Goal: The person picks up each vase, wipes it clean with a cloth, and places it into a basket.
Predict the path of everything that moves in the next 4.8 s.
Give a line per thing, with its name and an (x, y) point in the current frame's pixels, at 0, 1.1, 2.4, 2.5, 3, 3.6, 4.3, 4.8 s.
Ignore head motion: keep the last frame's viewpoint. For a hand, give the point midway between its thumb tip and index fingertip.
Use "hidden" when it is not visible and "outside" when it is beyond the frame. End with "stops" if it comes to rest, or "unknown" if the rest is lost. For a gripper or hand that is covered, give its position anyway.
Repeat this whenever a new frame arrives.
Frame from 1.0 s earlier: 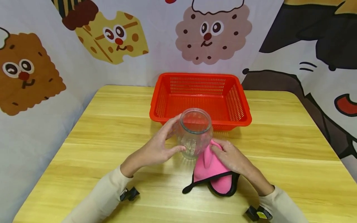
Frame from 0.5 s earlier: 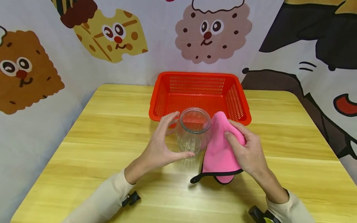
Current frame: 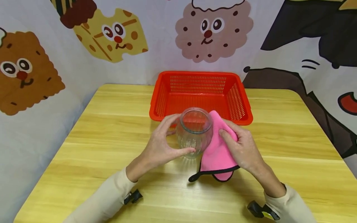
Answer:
pink cloth with black trim: (219, 149) (217, 162) (226, 152) (224, 152) (220, 152) (218, 156) (214, 168) (215, 172)
right hand: (220, 125) (214, 134) (228, 126) (225, 127) (220, 128) (220, 133) (213, 143) (213, 150)

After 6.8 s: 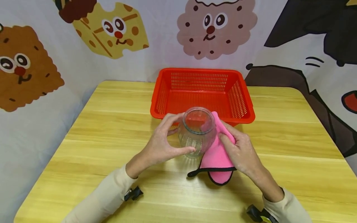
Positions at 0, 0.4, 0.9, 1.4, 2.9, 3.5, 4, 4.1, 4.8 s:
pink cloth with black trim: (218, 152) (218, 154) (216, 156) (215, 159) (225, 158) (220, 151) (220, 154) (220, 155) (220, 160)
right hand: (219, 127) (219, 129) (218, 132) (216, 135) (227, 133) (223, 125) (221, 127) (221, 128) (219, 134)

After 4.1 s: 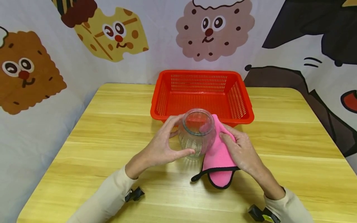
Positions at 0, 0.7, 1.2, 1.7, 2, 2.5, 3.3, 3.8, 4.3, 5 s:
pink cloth with black trim: (219, 155) (219, 160) (219, 165) (218, 168) (217, 170) (218, 172) (220, 154) (218, 155) (216, 161) (215, 167)
right hand: (220, 128) (218, 134) (216, 138) (214, 142) (213, 146) (213, 150) (223, 129) (221, 130) (218, 135) (215, 143)

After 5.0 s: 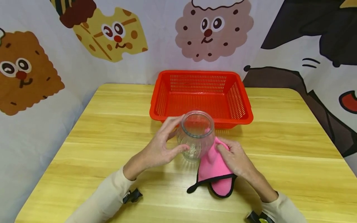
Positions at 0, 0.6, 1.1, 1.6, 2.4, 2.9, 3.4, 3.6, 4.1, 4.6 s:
clear ribbed glass vase: (196, 136) (195, 136) (195, 136) (196, 135) (196, 136) (196, 136) (196, 136) (196, 136) (196, 137) (181, 136)
pink cloth with black trim: (215, 168) (216, 173) (224, 163) (265, 154) (274, 157) stops
left hand: (191, 132) (189, 130) (189, 130) (189, 130) (190, 130) (191, 135) (196, 138) (197, 137) (197, 138) (181, 138)
right hand: (214, 144) (212, 153) (226, 145) (279, 140) (276, 147) (275, 144) (259, 116) (249, 109) (245, 110) unknown

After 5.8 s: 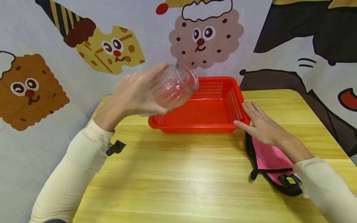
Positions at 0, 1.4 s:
clear ribbed glass vase: (172, 87) (200, 113)
left hand: (171, 89) (203, 110)

